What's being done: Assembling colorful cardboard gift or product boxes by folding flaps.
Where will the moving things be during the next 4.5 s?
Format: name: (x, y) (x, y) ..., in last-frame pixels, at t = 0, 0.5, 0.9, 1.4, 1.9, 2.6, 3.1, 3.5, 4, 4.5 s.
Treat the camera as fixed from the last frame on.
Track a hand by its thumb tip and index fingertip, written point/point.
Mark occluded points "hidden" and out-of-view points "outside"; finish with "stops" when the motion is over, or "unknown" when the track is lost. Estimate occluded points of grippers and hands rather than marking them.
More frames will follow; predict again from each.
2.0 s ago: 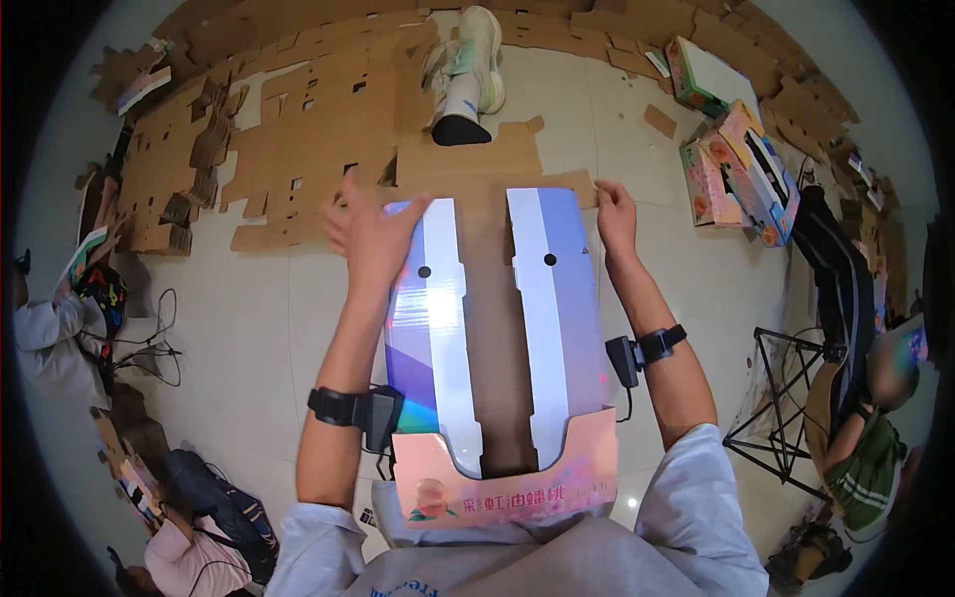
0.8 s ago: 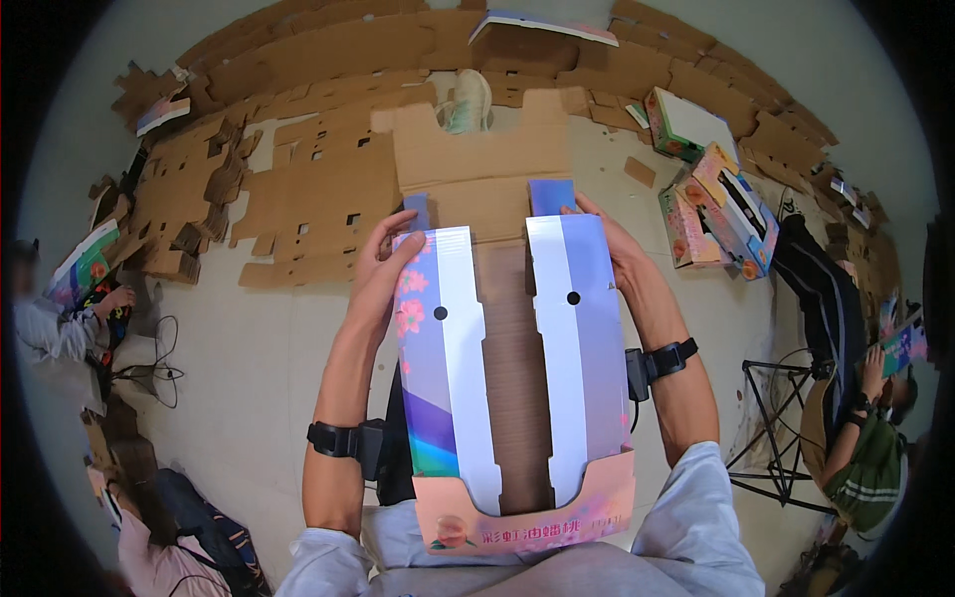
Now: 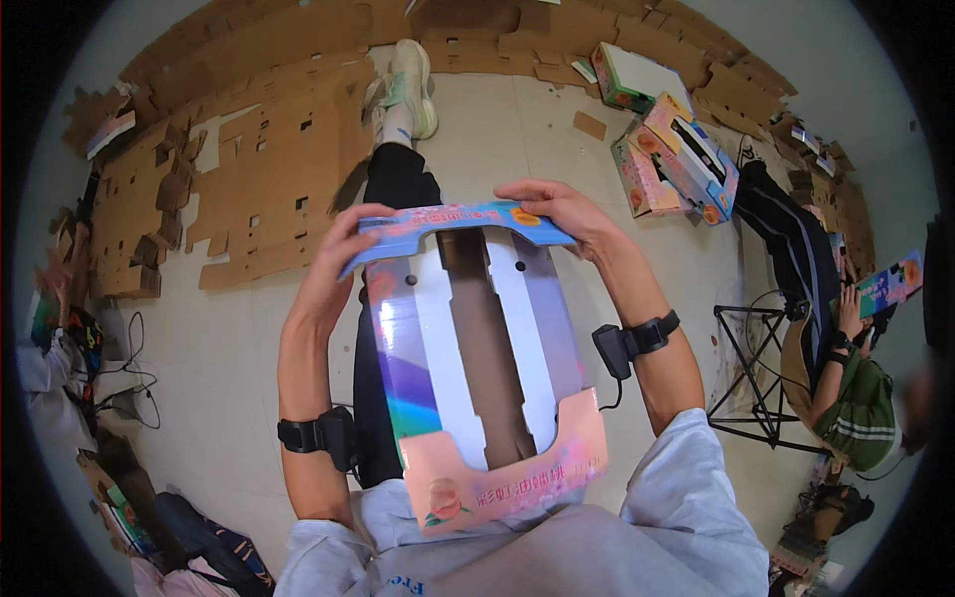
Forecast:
pink and blue peach gift box: (480, 351) (489, 358) (491, 355) (485, 348) (491, 333) (710, 129) (696, 117) stops
die-cut cardboard box blank with orange printed flap: (281, 176) (281, 176) (281, 176) (281, 176) (281, 176) (281, 176) (281, 176) (268, 151) (279, 144) (257, 144)
left hand: (364, 227)/(391, 221) (392, 245)/(395, 209) (400, 251)/(385, 224) (388, 344)/(367, 289) (429, 399)/(434, 347) (415, 382)/(423, 369) (314, 261)/(336, 259) (301, 227)/(314, 230) (277, 282)/(288, 270) (307, 261)/(324, 243)
right hand: (522, 208)/(499, 199) (539, 227)/(522, 228) (534, 226)/(535, 215) (572, 296)/(553, 285) (572, 380)/(560, 363) (717, 196)/(694, 196) (451, 312)/(486, 272) (452, 311)/(488, 275) (448, 303)/(486, 273) (454, 298)/(486, 274)

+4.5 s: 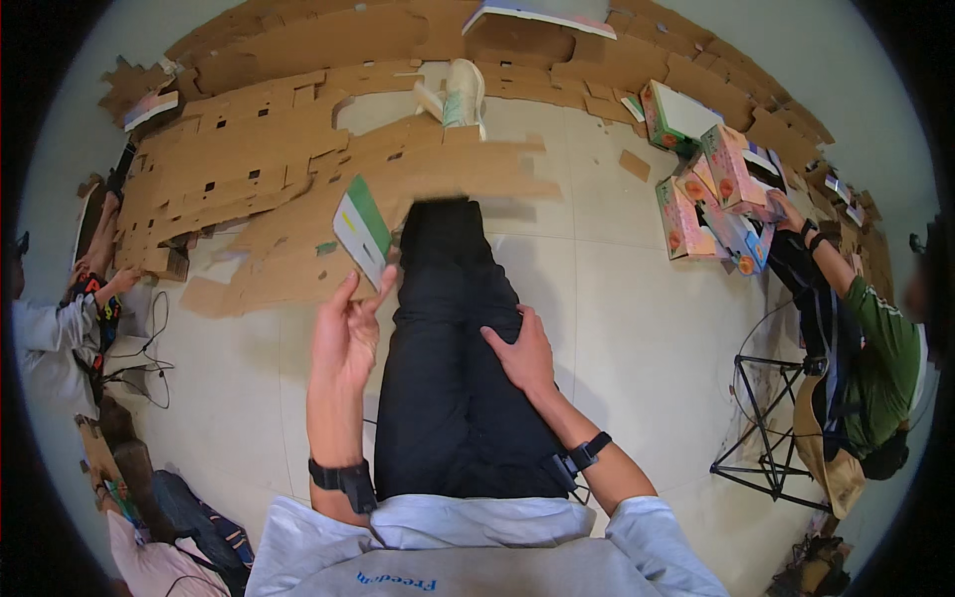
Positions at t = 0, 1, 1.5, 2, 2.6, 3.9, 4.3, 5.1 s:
die-cut cardboard box blank with orange printed flap: (366, 206) (417, 386) (414, 404) (457, 414) (513, 379) (531, 405) (543, 416) (438, 396)
left hand: (351, 278)/(368, 260) (276, 399)/(274, 341) (286, 455)/(319, 405) (231, 428)/(262, 424) (272, 404)/(263, 399) (401, 496)/(401, 469) (419, 492)/(423, 465) (312, 458)/(292, 404)
right hand: (490, 329)/(523, 308) (543, 442)/(544, 434) (543, 447)/(534, 426) (542, 490)/(516, 461) (535, 497)/(517, 475) (627, 451)/(647, 401) (553, 450)/(545, 447) (536, 413)/(564, 364)

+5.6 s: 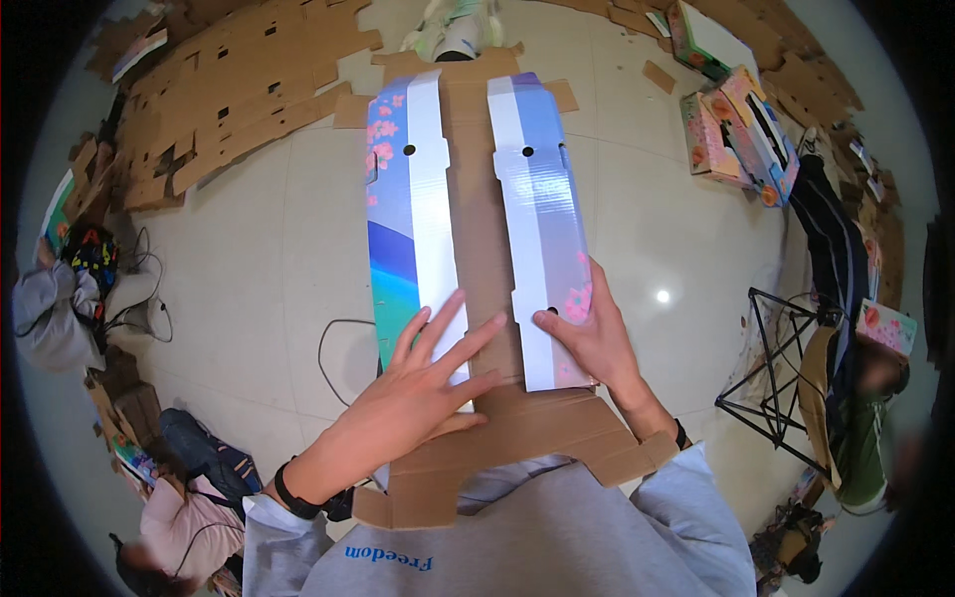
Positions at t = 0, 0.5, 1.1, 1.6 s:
die-cut cardboard box blank with orange printed flap: (477, 239) (481, 246) (489, 231) (491, 225)
left hand: (476, 422)/(494, 382) (400, 438)/(433, 407) (434, 353)/(375, 274) (400, 300)/(382, 271)
right hand: (538, 315)/(569, 254) (540, 306)/(569, 249) (598, 278)/(605, 253) (589, 266)/(599, 246)

